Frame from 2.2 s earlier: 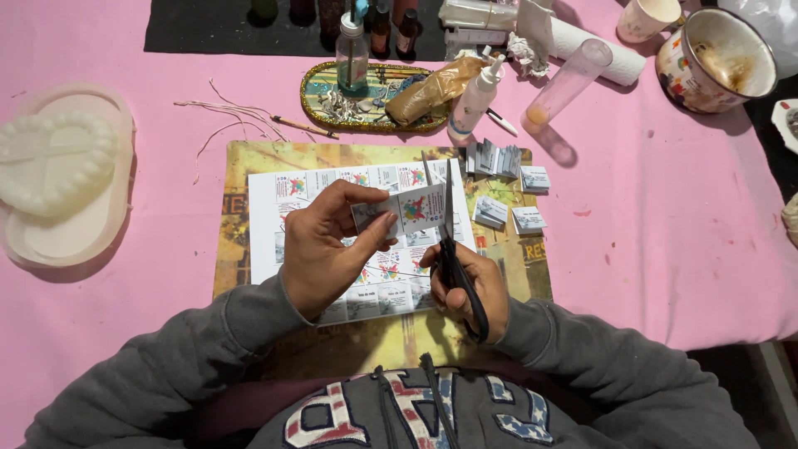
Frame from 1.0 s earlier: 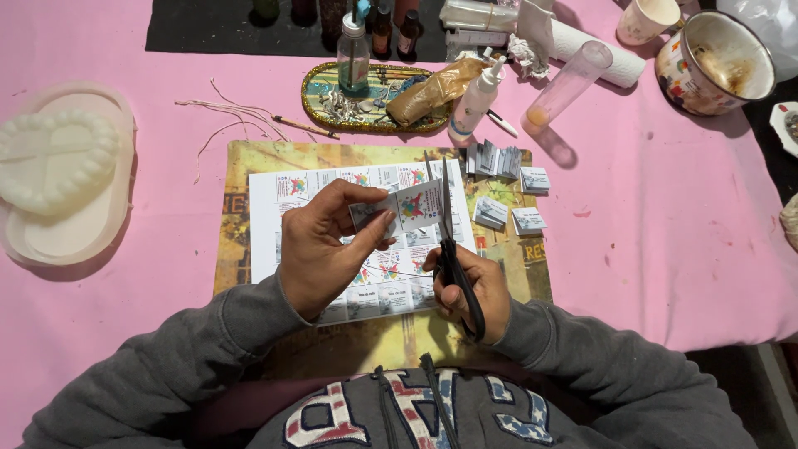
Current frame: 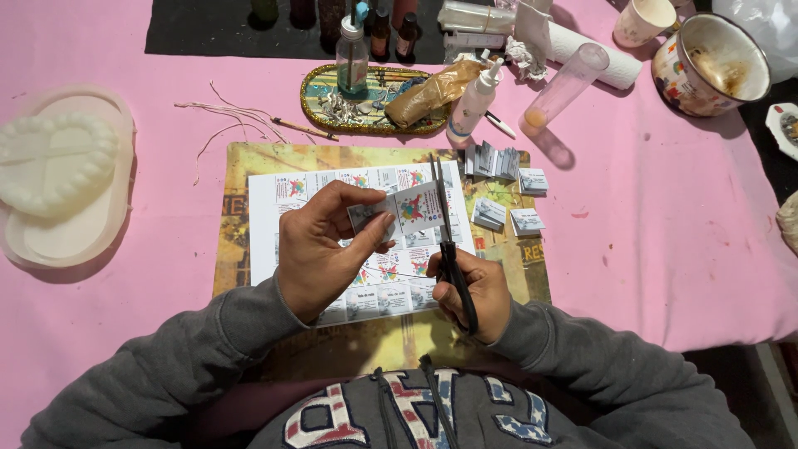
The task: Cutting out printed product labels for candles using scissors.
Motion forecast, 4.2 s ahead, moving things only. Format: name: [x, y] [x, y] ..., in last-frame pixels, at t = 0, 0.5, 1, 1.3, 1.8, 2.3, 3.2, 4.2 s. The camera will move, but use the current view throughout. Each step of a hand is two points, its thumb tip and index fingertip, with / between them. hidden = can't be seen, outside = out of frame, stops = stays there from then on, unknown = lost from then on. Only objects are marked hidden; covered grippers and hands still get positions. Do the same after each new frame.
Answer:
black-handled scissors: [449, 249] [449, 251] [464, 242] [452, 246] [440, 258] [437, 261] stops
small printed paper label: [395, 212] [395, 213] [387, 214] [376, 206] [379, 186] [394, 200] stops
left hand: [387, 221]/[382, 202] [387, 221]/[382, 202] [381, 220]/[365, 162] [373, 219]/[354, 155] [376, 209]/[374, 185] [391, 225]/[390, 192] stops
right hand: [439, 289]/[429, 276] [436, 291]/[432, 279] [451, 275]/[440, 262] [447, 283]/[432, 269] [446, 305]/[423, 267] [438, 306]/[417, 276] [435, 308]/[417, 279] [430, 307]/[420, 281]

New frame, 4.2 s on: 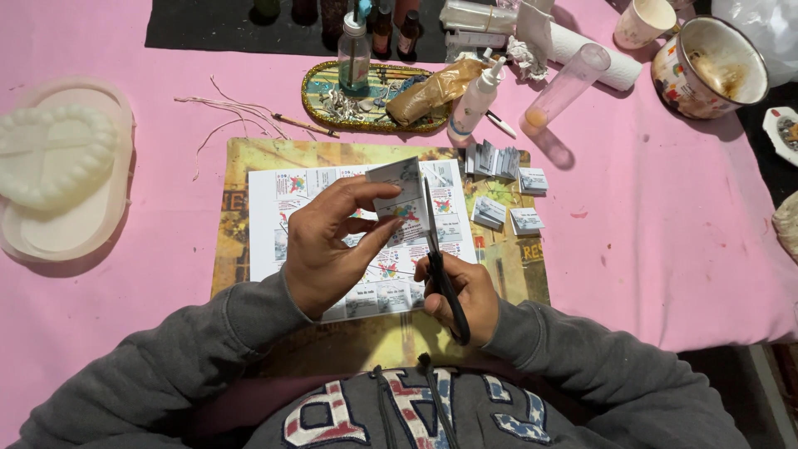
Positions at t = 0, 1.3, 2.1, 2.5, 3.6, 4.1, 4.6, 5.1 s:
small printed paper label: [398, 202] [406, 209] [413, 219] [412, 219] [394, 217] stops
left hand: [396, 226]/[396, 192] [405, 234]/[406, 194] [411, 244]/[414, 206] [412, 243]/[415, 205] [390, 220]/[392, 201] [393, 222]/[397, 204] stops
right hand: [432, 305]/[421, 279] [423, 299]/[426, 291] [426, 300]/[427, 290] [430, 295]/[432, 292] [449, 310]/[424, 277] [447, 306]/[422, 276] stops

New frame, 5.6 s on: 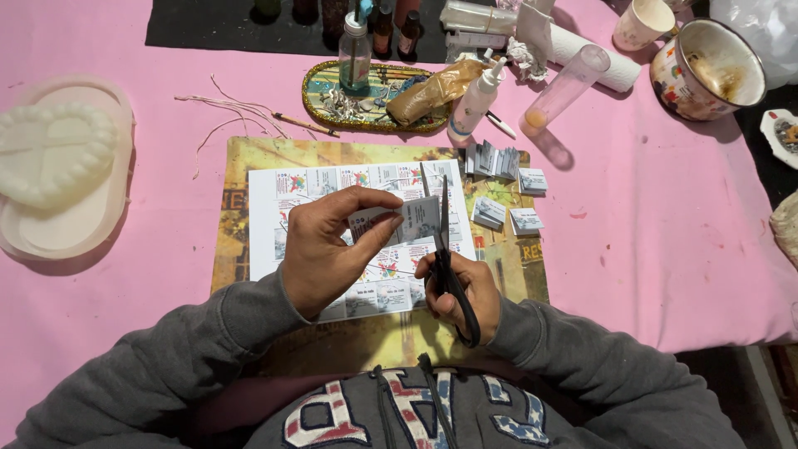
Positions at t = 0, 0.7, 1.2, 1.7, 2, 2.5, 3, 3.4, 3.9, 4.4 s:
black-handled scissors: [443, 258] [443, 258] [443, 257] [442, 256] [442, 256] [444, 256] [444, 255] [444, 255] [493, 235] [489, 221]
small printed paper label: [394, 222] [394, 221] [394, 221] [394, 220] [393, 220] [393, 219] [393, 218] [393, 218] [399, 241] [419, 227]
left hand: [393, 223]/[397, 205] [393, 221]/[398, 203] [393, 222]/[397, 204] [392, 222]/[397, 203] [392, 222]/[394, 204] [391, 221]/[394, 203] [392, 220]/[395, 201] [392, 220]/[394, 202] [400, 232]/[396, 178] [413, 246]/[406, 211]
right hand: [446, 302]/[421, 276] [447, 302]/[420, 274] [447, 302]/[421, 274] [446, 302]/[420, 274] [443, 301]/[423, 277] [439, 298]/[426, 282] [438, 297]/[428, 284] [429, 293]/[427, 286] [444, 261]/[445, 240] [439, 255]/[455, 233]

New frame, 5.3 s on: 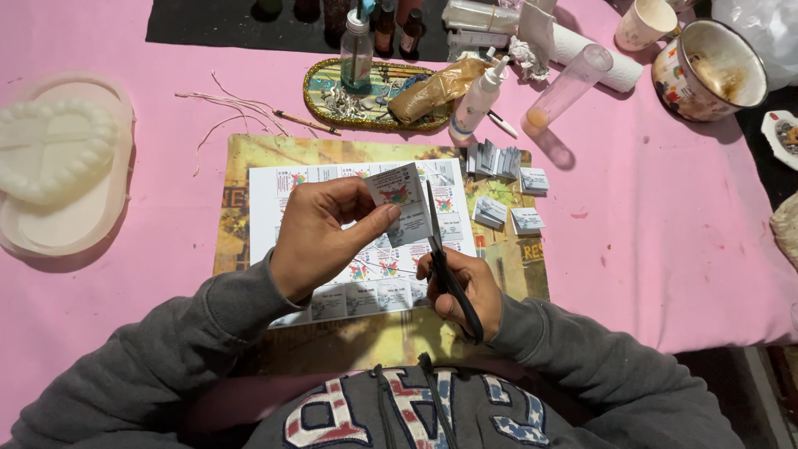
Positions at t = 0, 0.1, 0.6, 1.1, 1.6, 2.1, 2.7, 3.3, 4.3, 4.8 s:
right hand: [447, 306]/[422, 272] [446, 305]/[422, 273] [446, 305]/[421, 274] [445, 304]/[421, 276] [445, 304]/[421, 272] [445, 304]/[421, 274] [443, 302]/[422, 277] [431, 300]/[426, 281] [423, 298]/[427, 283] [420, 299]/[426, 285]

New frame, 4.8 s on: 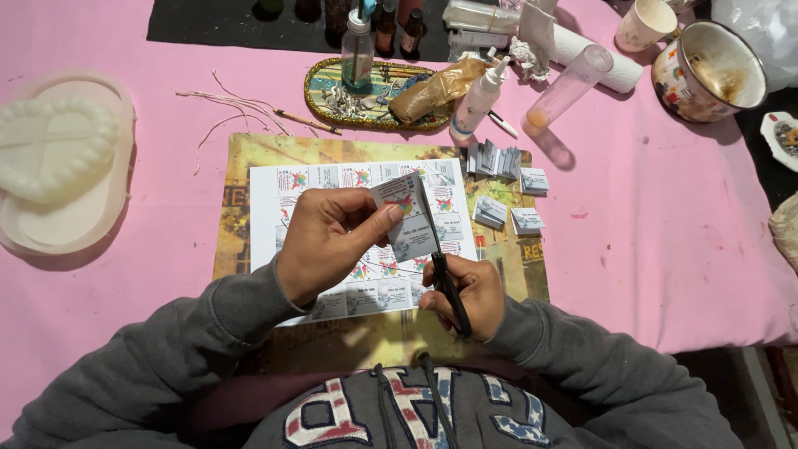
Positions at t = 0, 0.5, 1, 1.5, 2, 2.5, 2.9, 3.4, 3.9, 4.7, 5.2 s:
black-handled scissors: [439, 258] [442, 261] [445, 258] [411, 277] stops
small printed paper label: [405, 217] [410, 222] [410, 223] [394, 196] [407, 190] [417, 204] [414, 205] [414, 208] stops
left hand: [395, 217]/[392, 234] [400, 220]/[397, 237] [401, 223]/[398, 240] [381, 205]/[380, 194] [399, 217]/[395, 213] [398, 212]/[388, 188] [396, 215]/[400, 204] [393, 215]/[397, 204] [396, 219]/[400, 207] [394, 219]/[398, 206] [390, 216]/[393, 205]
right hand: [420, 298]/[426, 285] [423, 301]/[426, 286] [422, 298]/[426, 286] [442, 304]/[427, 251] [415, 213]/[430, 161] [426, 212]/[424, 180] [421, 211]/[417, 179] [424, 210]/[419, 187] [428, 208]/[425, 192] [431, 209]/[434, 204] [427, 212]/[429, 207]

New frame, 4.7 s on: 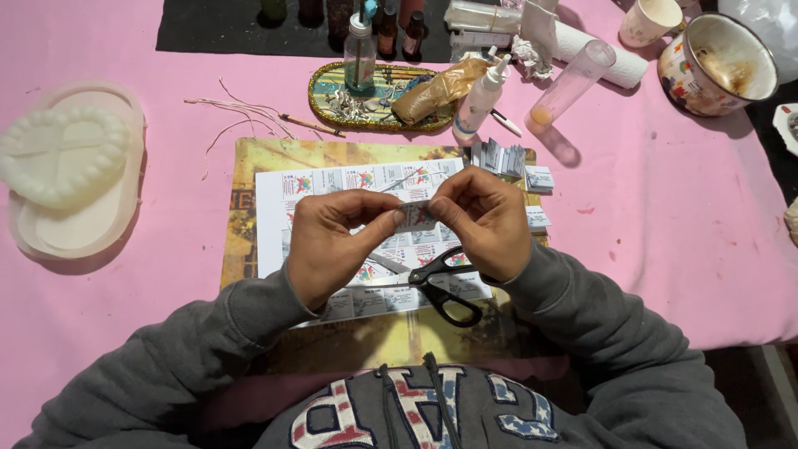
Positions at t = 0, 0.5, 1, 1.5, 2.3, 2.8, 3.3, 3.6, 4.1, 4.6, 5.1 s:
small printed paper label: [416, 216] [415, 211] [413, 206] [413, 208] [421, 221] [413, 246] [421, 268] [419, 246] [409, 231] [440, 265] hidden
left hand: [396, 219]/[400, 206] [392, 216]/[395, 204] [394, 215]/[394, 205] [395, 217]/[392, 211] [370, 210]/[368, 204] [403, 247]/[395, 244] [414, 246]/[423, 246] [411, 224]/[416, 233] [405, 211]/[422, 212] [424, 242]/[437, 271] [365, 249]/[362, 219]
right hand: [433, 209]/[436, 203] [429, 212]/[431, 206] [432, 209]/[437, 212] [438, 209]/[441, 202] [442, 217]/[444, 212] [424, 244]/[425, 236] [430, 238]/[422, 231] [512, 184]/[509, 173] [535, 181]/[535, 164] [471, 269]/[466, 259] [484, 288]/[486, 261]

